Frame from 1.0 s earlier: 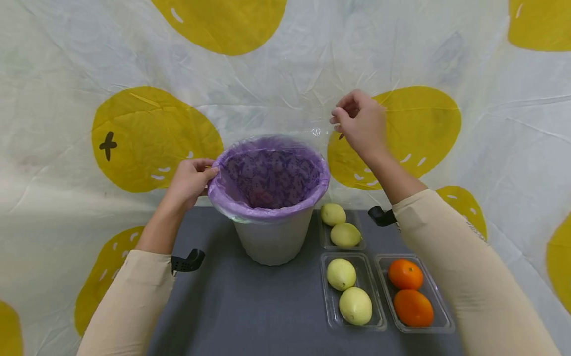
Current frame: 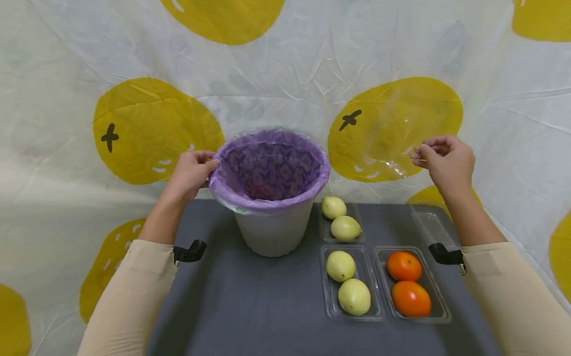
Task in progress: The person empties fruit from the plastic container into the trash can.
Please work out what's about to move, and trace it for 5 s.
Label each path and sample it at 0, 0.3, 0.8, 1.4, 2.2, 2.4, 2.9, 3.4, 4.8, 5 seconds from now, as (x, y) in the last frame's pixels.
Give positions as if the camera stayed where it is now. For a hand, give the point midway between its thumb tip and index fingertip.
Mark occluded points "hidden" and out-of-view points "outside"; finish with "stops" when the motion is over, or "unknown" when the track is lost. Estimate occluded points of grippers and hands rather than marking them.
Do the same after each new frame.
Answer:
clear plastic container: (393, 138) (399, 159) (392, 192) (389, 213) (385, 226) (385, 226) (386, 227) (391, 228) stops
right hand: (428, 146) (430, 167) (421, 193) (416, 213) (414, 221) (414, 222) (417, 218) (406, 209) (363, 215) (361, 218)

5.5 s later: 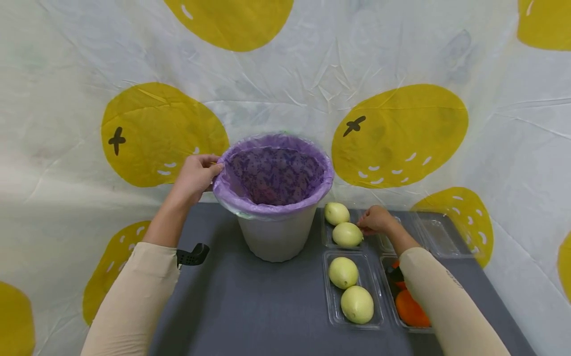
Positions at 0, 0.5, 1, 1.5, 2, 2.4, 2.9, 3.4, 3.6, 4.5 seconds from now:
clear plastic container: (344, 229) (344, 226) (347, 219) (355, 213) (363, 205) (368, 196) (373, 179) (375, 162) (373, 156) (344, 137)
yellow lemon: (336, 214) (338, 212) (340, 205) (346, 197) (353, 188) (357, 179) (362, 162) (363, 146) (362, 140) (330, 122)
yellow lemon: (348, 235) (348, 234) (350, 227) (359, 221) (367, 213) (373, 203) (379, 187) (380, 171) (379, 165) (349, 145)
right hand: (365, 228) (367, 224) (369, 217) (379, 210) (387, 201) (393, 191) (396, 176) (398, 158) (399, 151) (368, 131)

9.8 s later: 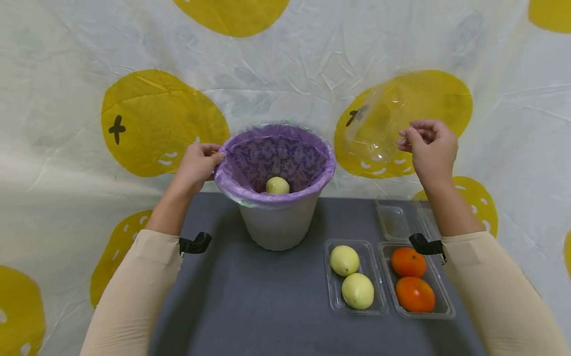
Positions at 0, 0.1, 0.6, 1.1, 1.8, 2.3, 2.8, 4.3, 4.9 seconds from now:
clear plastic container: (377, 129) (380, 132) (385, 154) (364, 191) (351, 208) (348, 218) stops
right hand: (414, 126) (418, 132) (412, 163) (393, 189) (378, 205) (374, 211) (373, 213) (431, 234) (445, 255)

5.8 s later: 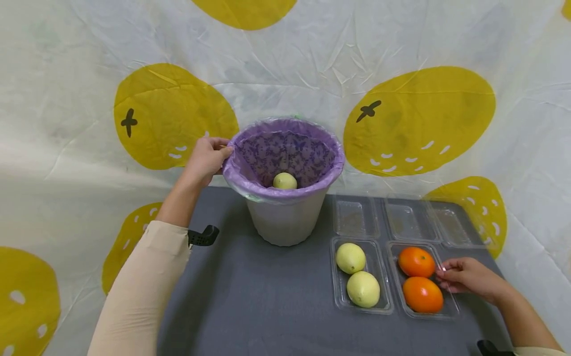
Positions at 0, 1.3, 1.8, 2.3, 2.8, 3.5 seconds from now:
clear plastic container: (422, 280) (420, 248) (413, 230) (403, 203) (399, 176) (386, 144)
orange: (417, 262) (415, 230) (408, 212) (399, 184) (394, 157) (382, 125)
orange: (423, 295) (418, 261) (409, 240) (401, 211) (395, 184) (378, 153)
right hand: (445, 278) (444, 245) (436, 225) (428, 197) (423, 169) (410, 133)

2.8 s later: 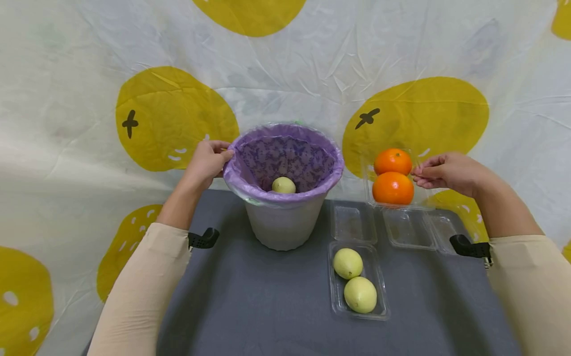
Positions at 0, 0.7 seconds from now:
clear plastic container: (397, 181) (385, 150)
orange: (393, 163) (381, 132)
orange: (393, 189) (377, 159)
right hand: (419, 175) (408, 140)

